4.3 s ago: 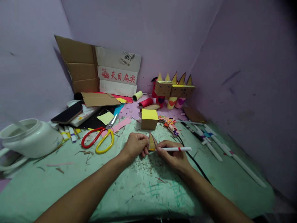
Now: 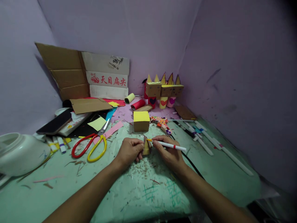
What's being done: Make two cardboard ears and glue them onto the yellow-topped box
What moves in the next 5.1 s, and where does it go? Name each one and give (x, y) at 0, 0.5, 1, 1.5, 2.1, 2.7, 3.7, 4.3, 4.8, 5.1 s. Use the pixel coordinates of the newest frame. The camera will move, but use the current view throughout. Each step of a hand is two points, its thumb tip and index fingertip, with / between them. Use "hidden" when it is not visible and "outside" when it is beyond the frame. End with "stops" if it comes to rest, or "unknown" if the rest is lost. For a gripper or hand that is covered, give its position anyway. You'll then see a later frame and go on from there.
right hand: (154, 142)/(152, 142) (156, 141)/(155, 144) (155, 145)/(155, 150) (153, 145)/(153, 149) (155, 143)/(153, 146) (155, 142)/(154, 146) (154, 143)/(154, 149) stops

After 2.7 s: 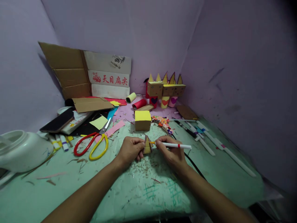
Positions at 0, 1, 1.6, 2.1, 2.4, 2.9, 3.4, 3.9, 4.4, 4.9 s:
white marker with orange-yellow tip: (170, 145) (169, 146) (167, 147) (168, 148) (168, 147) (160, 142) (155, 147) (161, 147) (159, 153) (178, 140)
triangular cardboard ear: (147, 147) (147, 146) (147, 146) (147, 146) (147, 146) (136, 139) (134, 140) (133, 138) stops
triangular cardboard ear: (151, 143) (151, 143) (151, 143) (151, 143) (151, 143) (149, 142) (147, 142) (149, 141) (145, 143) (145, 147)
left hand: (145, 144)/(148, 149) (145, 144)/(147, 149) (145, 144)/(147, 150) (145, 145)/(147, 149) (145, 144)/(148, 149) (135, 137)/(136, 140) (134, 136)/(134, 138) (128, 139)/(131, 139) (146, 145)/(145, 149) (145, 152)/(145, 152)
right hand: (156, 141)/(155, 145) (155, 143)/(155, 148) (154, 145)/(153, 149) (155, 145)/(154, 149) (154, 145)/(154, 149) (152, 145)/(152, 132) (149, 149)/(149, 138) (151, 147)/(154, 136) (148, 150)/(151, 140) (166, 137)/(159, 134)

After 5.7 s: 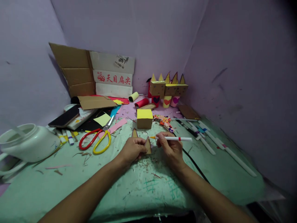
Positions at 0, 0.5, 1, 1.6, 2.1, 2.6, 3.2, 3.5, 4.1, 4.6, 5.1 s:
right hand: (159, 136)/(157, 138) (157, 137)/(155, 140) (157, 138)/(155, 140) (156, 140)/(154, 146) (158, 138)/(155, 141) (158, 139)/(155, 143) (159, 138)/(156, 143) (158, 139)/(156, 143) (157, 140)/(155, 143) stops

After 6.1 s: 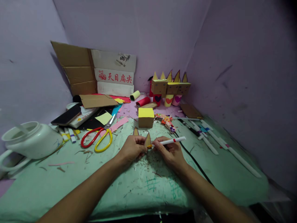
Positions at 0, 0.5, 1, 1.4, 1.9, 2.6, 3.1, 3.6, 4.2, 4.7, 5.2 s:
white marker with orange-yellow tip: (167, 142) (167, 142) (169, 141) (169, 141) (168, 142) (169, 141) (170, 140) (171, 139) (176, 139) (174, 140) (172, 142)
right hand: (155, 142)/(153, 146) (155, 142)/(153, 145) (157, 140)/(155, 145) (157, 140)/(155, 145) (156, 142)/(154, 146) (157, 140)/(155, 145) (159, 139)/(156, 145) (160, 139)/(158, 144) (164, 137)/(160, 140) (161, 138)/(158, 139) (159, 141)/(158, 145)

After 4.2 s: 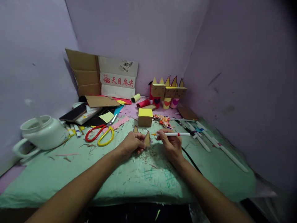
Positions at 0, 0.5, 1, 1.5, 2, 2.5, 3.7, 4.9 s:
white marker with orange-yellow tip: (171, 134) (169, 135) (167, 136) (168, 137) (169, 137) (166, 138) stops
right hand: (161, 132)/(157, 135) (158, 133)/(156, 134) (156, 135)/(155, 140) (158, 135)/(156, 136) (157, 136)/(155, 140) (155, 137)/(154, 141) (156, 137)/(155, 142) (155, 138)/(153, 140)

